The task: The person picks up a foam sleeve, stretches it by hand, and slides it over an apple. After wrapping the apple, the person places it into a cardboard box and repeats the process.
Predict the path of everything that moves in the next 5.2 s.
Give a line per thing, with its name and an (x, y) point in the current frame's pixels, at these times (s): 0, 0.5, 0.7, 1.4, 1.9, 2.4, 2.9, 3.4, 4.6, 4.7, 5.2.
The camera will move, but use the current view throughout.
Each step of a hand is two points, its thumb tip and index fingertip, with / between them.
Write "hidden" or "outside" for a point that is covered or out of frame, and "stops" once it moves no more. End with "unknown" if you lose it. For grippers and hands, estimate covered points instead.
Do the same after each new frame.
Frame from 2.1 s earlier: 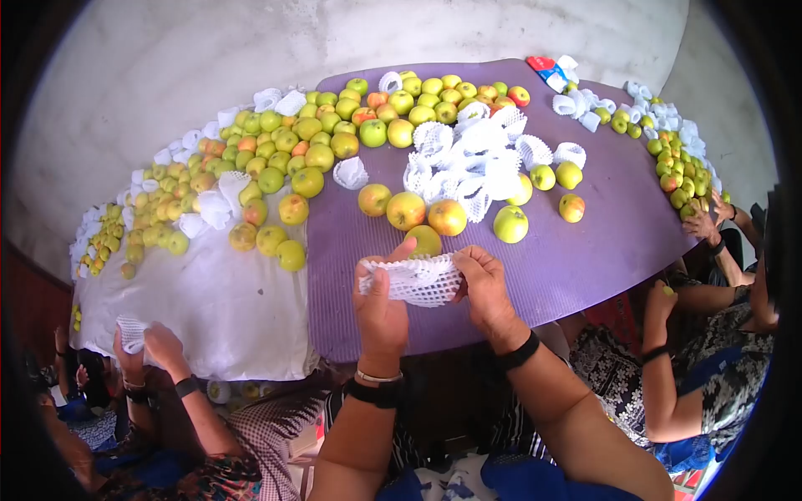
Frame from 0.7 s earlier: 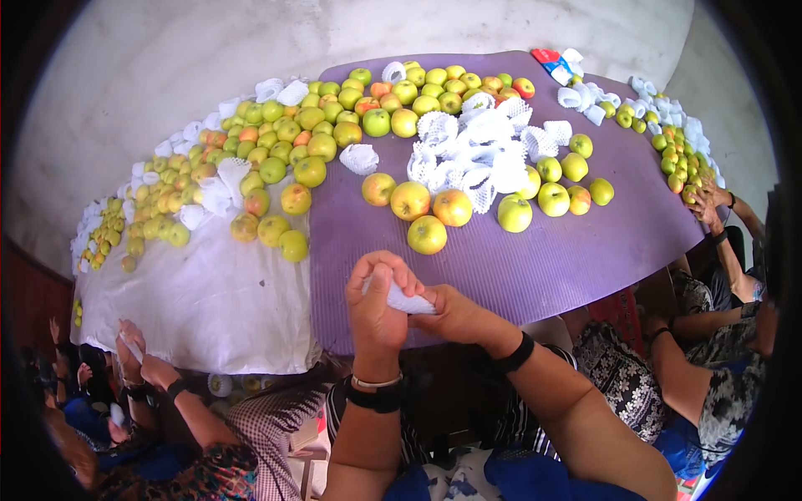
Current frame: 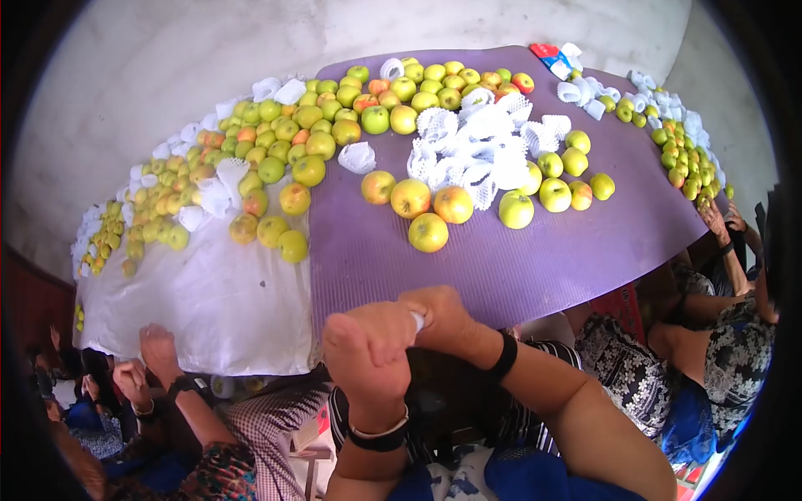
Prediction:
white foam net sleeve: (415, 322) (411, 333) (404, 330) (404, 332) (396, 305) (409, 290) (405, 297) (331, 266) (322, 267) stops
yellow-green apple: (427, 232) (427, 232) (427, 232) (427, 232) (427, 232) (427, 232) (427, 232) (427, 232) (391, 287) (387, 295) (374, 321)
left hand: (305, 310)/(362, 352) (298, 316)/(355, 357) (315, 291)/(373, 308) (323, 295)/(340, 258) (271, 299)/(295, 279) (367, 286)/(364, 263) (393, 290)/(390, 278) (304, 275)/(304, 273) (298, 278)/(299, 274) stops
right hand: (392, 325)/(406, 319) (395, 339)/(406, 335) (394, 340)/(403, 335) (395, 337)/(410, 332) (405, 325)/(410, 319) (413, 304)/(419, 300) (418, 307)/(427, 296) (437, 257)/(437, 226) (400, 297)/(396, 260) (396, 305)/(388, 269) (384, 341)/(362, 304)

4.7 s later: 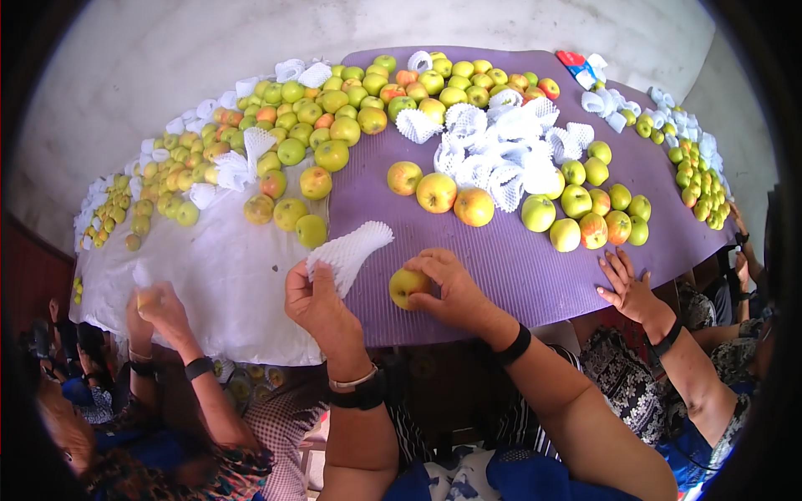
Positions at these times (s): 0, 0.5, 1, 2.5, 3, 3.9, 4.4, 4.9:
white foam net sleeve: (347, 253) (342, 256) (342, 257) (433, 252) (437, 239) (440, 232) (439, 231) (453, 246)
yellow-green apple: (409, 288) (394, 314) (394, 324) (462, 250) (463, 249) (442, 258) (428, 248) (435, 254)
left hand: (319, 263)/(320, 260) (319, 261)/(320, 262) (326, 255)/(325, 257) (433, 262)/(424, 255) (442, 267)/(437, 262) (442, 272)/(419, 240) (432, 265)/(409, 236) (447, 274)/(426, 237)
right hand: (416, 300)/(412, 262) (402, 336)/(383, 296) (405, 346)/(385, 300) (482, 270)/(447, 239) (445, 277)/(464, 231) (467, 253)/(466, 235) (460, 272)/(459, 255) (495, 241)/(500, 216)

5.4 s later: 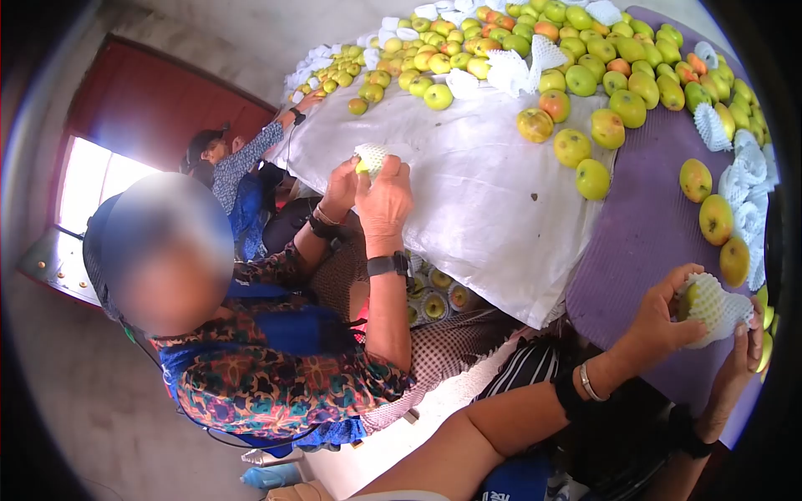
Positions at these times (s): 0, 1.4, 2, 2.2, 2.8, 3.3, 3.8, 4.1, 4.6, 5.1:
white foam net sleeve: (714, 309) (709, 314) (711, 317) (710, 304) (698, 396) outside outside outside outside outside
yellow-green apple: (699, 304) (697, 313) (703, 319) (703, 307) (708, 398) outside outside outside outside outside
left hand: (699, 332)/(702, 269) (700, 327)/(700, 283) (701, 337)/(704, 292) (699, 324)/(700, 282) (676, 389)/(713, 347) outside outside outside outside outside
right hand: (743, 330)/(748, 307) (722, 323)/(732, 301) (722, 326)/(734, 304) (710, 334)/(720, 315) (669, 466)/(668, 471) outside outside outside outside outside

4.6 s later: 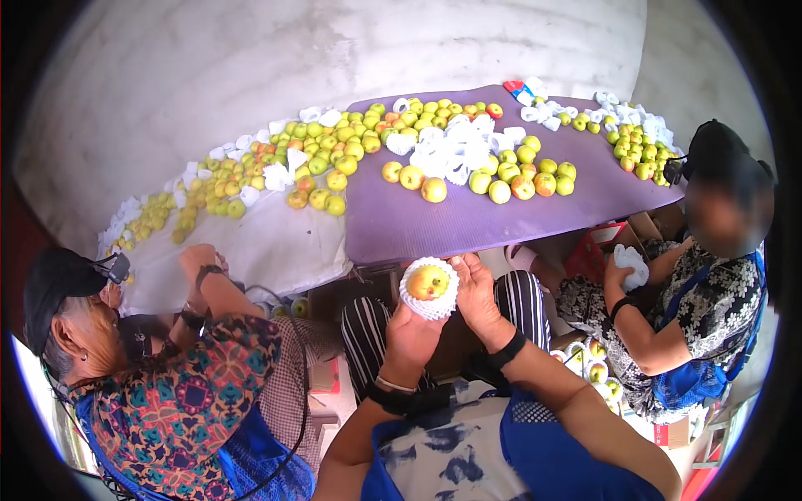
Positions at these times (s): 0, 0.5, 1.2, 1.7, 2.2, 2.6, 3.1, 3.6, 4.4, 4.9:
white foam net sleeve: (429, 292) (433, 303) (399, 320) (415, 336) (413, 339) (416, 337) (421, 337) (423, 332) (408, 313) (420, 308)
yellow-green apple: (429, 284) (431, 300) (400, 321) (416, 340) (413, 343) (417, 341) (421, 341) (424, 336) (412, 316) (421, 307)
left hand: (403, 297)/(425, 271) (407, 296)/(430, 277) (393, 320)/(389, 306) (413, 327)/(402, 313) (409, 331)/(400, 315) (413, 327)/(404, 312) (418, 326)/(409, 309) (421, 321)/(404, 305) (410, 315)/(386, 291) (415, 306)/(401, 291)
right hand: (455, 258)/(447, 265) (455, 268)/(449, 273) (406, 333)/(394, 314) (421, 349)/(405, 327) (416, 350)/(402, 330) (421, 348)/(406, 325) (425, 350)/(410, 324) (428, 340)/(412, 313) (422, 309)/(413, 281) (443, 287)/(433, 279)

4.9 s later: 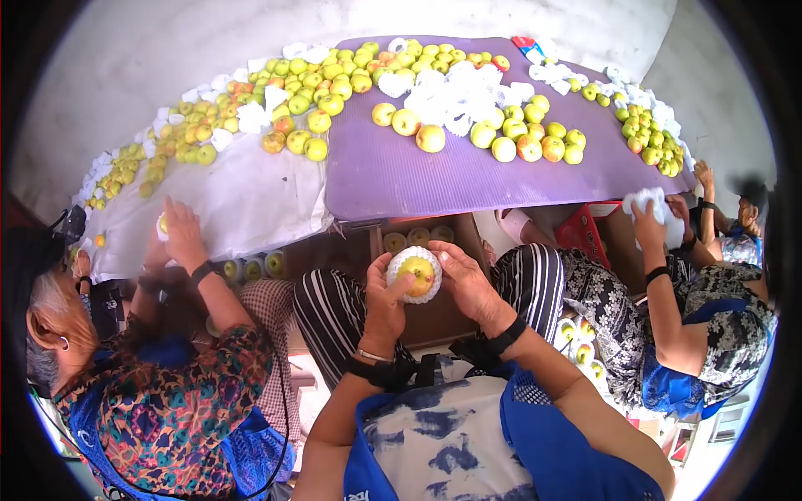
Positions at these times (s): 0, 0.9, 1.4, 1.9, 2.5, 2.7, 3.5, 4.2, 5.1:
white foam net sleeve: (414, 277) (406, 283) (421, 260) hidden hidden hidden hidden hidden hidden
white foam net sleeve: hidden hidden hidden hidden hidden hidden (501, 89) (492, 95) (431, 136)
left hand: (409, 275)/(391, 255) (415, 283)/(399, 283) (434, 287)/(426, 278) (443, 286)/(437, 269) (442, 278)/(441, 267) (442, 278)/(444, 271) (399, 143)/(404, 143) (412, 137)/(416, 137) (430, 146)/(421, 134)
right hand: (443, 255)/(430, 244) (407, 299)/(406, 275) (436, 240)/(439, 231) (500, 136)/(492, 117) (473, 240)/(470, 232) (445, 275)/(445, 269) (522, 107)/(538, 100) (493, 111)/(495, 103) (445, 143)/(449, 134)

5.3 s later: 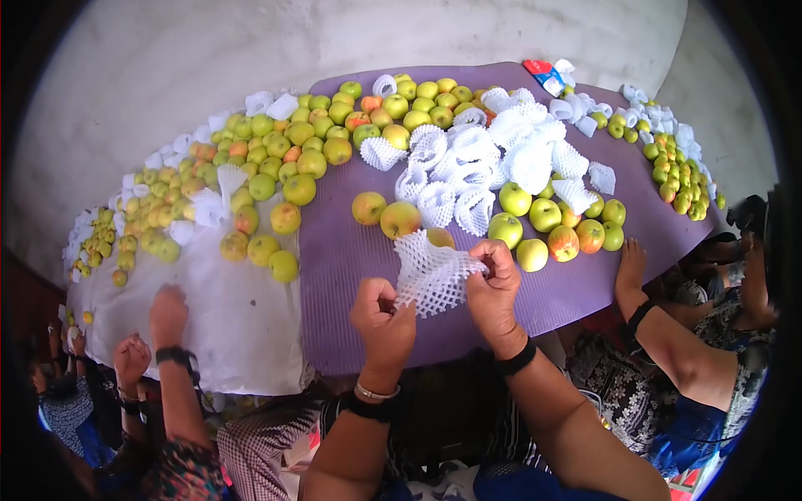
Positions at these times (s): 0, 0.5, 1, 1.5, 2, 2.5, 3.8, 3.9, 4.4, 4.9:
white foam net sleeve: (434, 274) (410, 293) (389, 297) (398, 308) (369, 322) hidden (401, 314) (401, 318) (347, 298) (335, 295)
yellow apple with red blush: (437, 239) (437, 239) (437, 239) (437, 239) (437, 239) (437, 239) (437, 239) (437, 239) (437, 239) (451, 252)
left hand: (410, 296)/(398, 294) (402, 280)/(407, 264) (384, 291)/(382, 274) (415, 332)/(390, 276) (379, 311)/(379, 300) (390, 349)/(409, 370) (352, 313)/(356, 296) (374, 318)/(373, 297) (329, 307)/(322, 301) (322, 303)/(317, 300)
right hand: (469, 269)/(471, 255) (446, 293)/(437, 292) (392, 340)/(388, 291) (410, 366)/(395, 359) (382, 357)/(375, 347) (379, 337)/(401, 337) (404, 316)/(414, 313) (404, 316)/(417, 314) (413, 295)/(423, 257) (444, 273)/(456, 232)

